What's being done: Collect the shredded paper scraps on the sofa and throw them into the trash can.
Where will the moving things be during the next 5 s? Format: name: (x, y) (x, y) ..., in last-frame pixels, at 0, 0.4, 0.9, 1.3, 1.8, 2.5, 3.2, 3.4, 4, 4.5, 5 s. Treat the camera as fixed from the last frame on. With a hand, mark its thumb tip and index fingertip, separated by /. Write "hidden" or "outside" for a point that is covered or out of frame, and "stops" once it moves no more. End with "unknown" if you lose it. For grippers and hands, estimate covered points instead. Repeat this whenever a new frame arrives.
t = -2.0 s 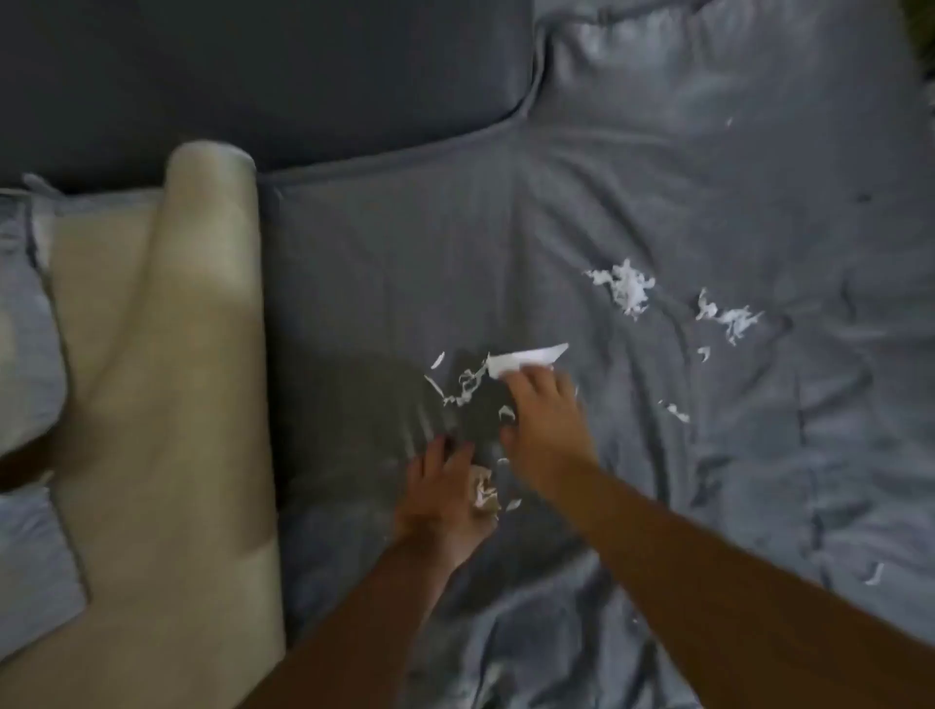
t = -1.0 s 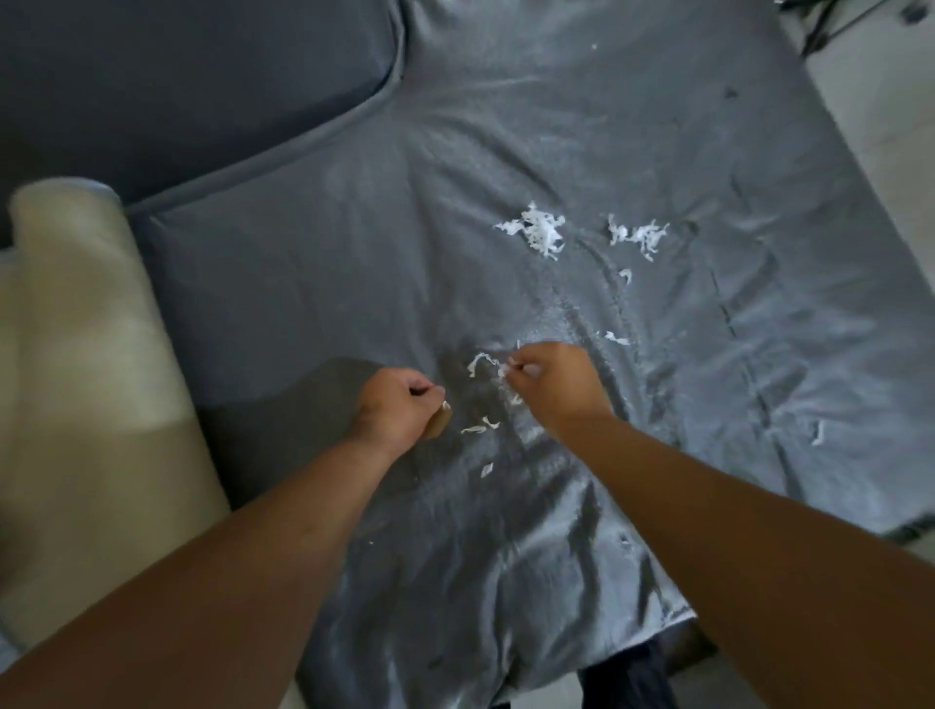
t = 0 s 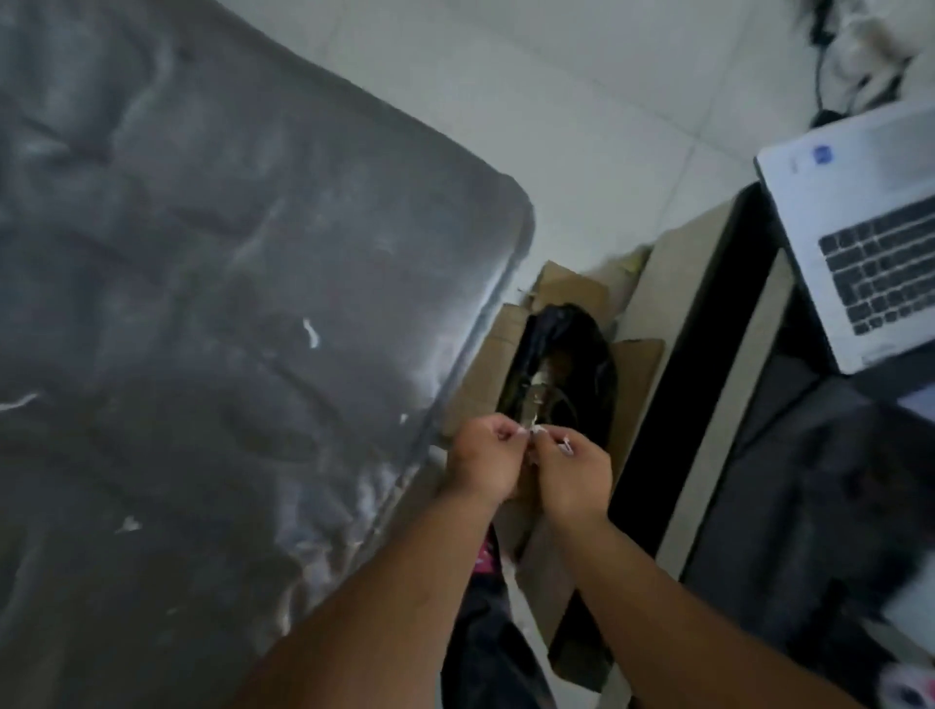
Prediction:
flat white paper strip: (562, 446) (577, 385) hidden hidden hidden hidden (544, 392) stops
stringy white paper shreds: (538, 431) (578, 380) hidden hidden hidden hidden hidden hidden hidden hidden hidden
large clump of white paper shreds: outside outside outside outside outside (109, 387) (564, 404) (570, 415) hidden hidden hidden
loose clump of white paper shreds: outside outside outside outside outside (118, 401) (575, 409) (580, 415) hidden hidden hidden
small bunch of leftover paper bits: hidden hidden hidden hidden hidden hidden hidden hidden (62, 394) outside (53, 471)
left hand: (529, 434)/(530, 448) (568, 401)/(577, 389) (471, 417)/(478, 431) outside outside (109, 384)/(140, 407) (565, 414)/(574, 411) (575, 426)/(569, 410) (335, 465)/(349, 465) outside outside
right hand: (540, 433)/(529, 437) (592, 386)/(572, 386) (482, 351)/(481, 361) (212, 334)/(231, 302) outside (99, 412)/(102, 419) (576, 417)/(569, 411) (584, 418)/(584, 400) (350, 377)/(355, 345) (29, 434)/(38, 418) outside

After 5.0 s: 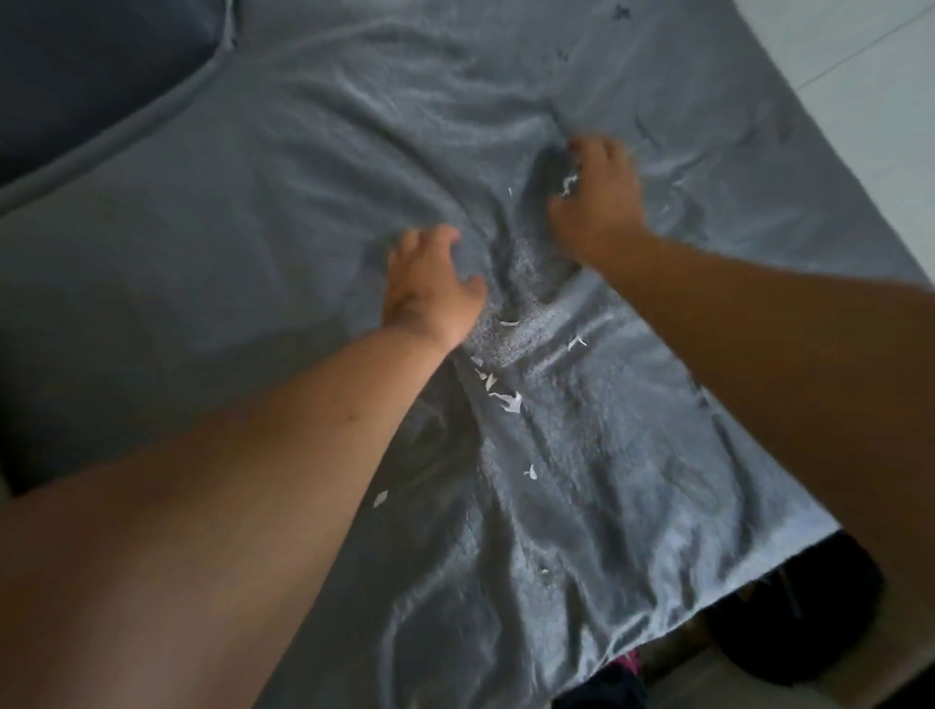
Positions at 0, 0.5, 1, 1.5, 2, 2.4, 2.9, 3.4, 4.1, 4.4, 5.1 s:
small bunch of leftover paper bits: (500, 392) (511, 425) (521, 463) (493, 452) (635, 511) (733, 552) (841, 598) hidden hidden hidden hidden
left hand: (473, 277)/(461, 245) (500, 350)/(513, 342) (512, 446)/(509, 453) (426, 462)/(438, 484) (589, 479)/(594, 495) outside/(933, 628) (844, 632)/(837, 614) (643, 519)/(660, 518) (419, 480)/(422, 488) (632, 553)/(646, 560) (888, 617)/(902, 622)
right hand: (571, 197)/(571, 160) (534, 398)/(511, 397) (522, 423)/(510, 426) (504, 438)/(516, 435) (599, 496)/(578, 503) (921, 624)/(910, 614) (878, 617)/(880, 599) (677, 511)/(670, 498) (508, 437)/(505, 433) (693, 519)/(704, 533) (915, 627)/(929, 636)

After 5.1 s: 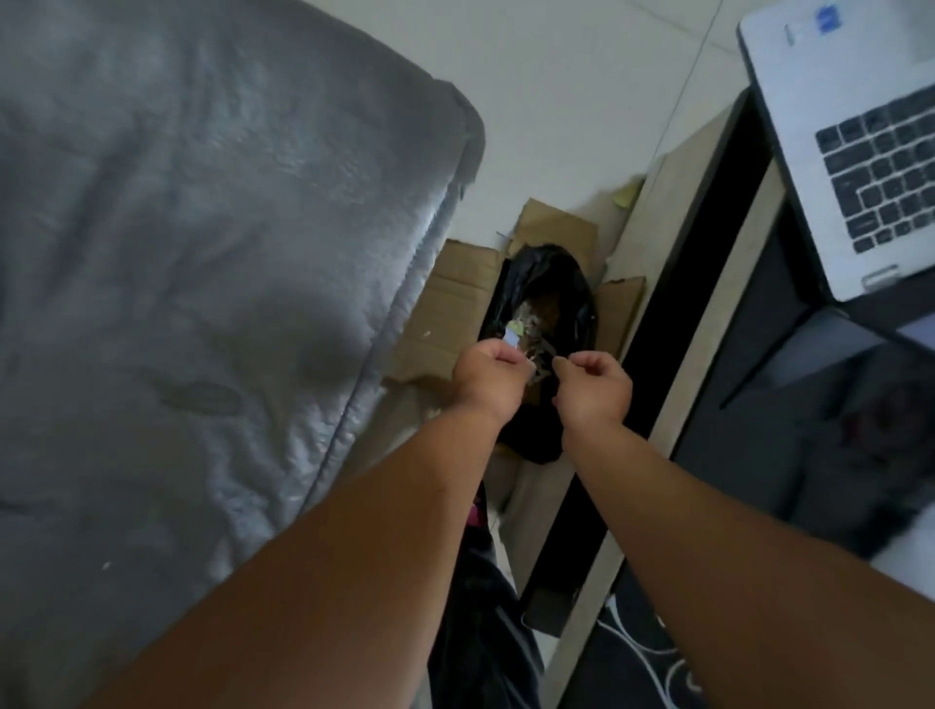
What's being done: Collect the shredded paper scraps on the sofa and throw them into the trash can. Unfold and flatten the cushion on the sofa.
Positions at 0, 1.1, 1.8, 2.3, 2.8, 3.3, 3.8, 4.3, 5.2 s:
daisy-print cushion with beige backing: outside outside outside outside outside outside (285, 432) (285, 432) outside
left hand: (531, 368)/(531, 368) outside outside outside outside outside outside outside outside
right hand: (559, 361)/(564, 363) outside outside outside outside outside outside outside outside

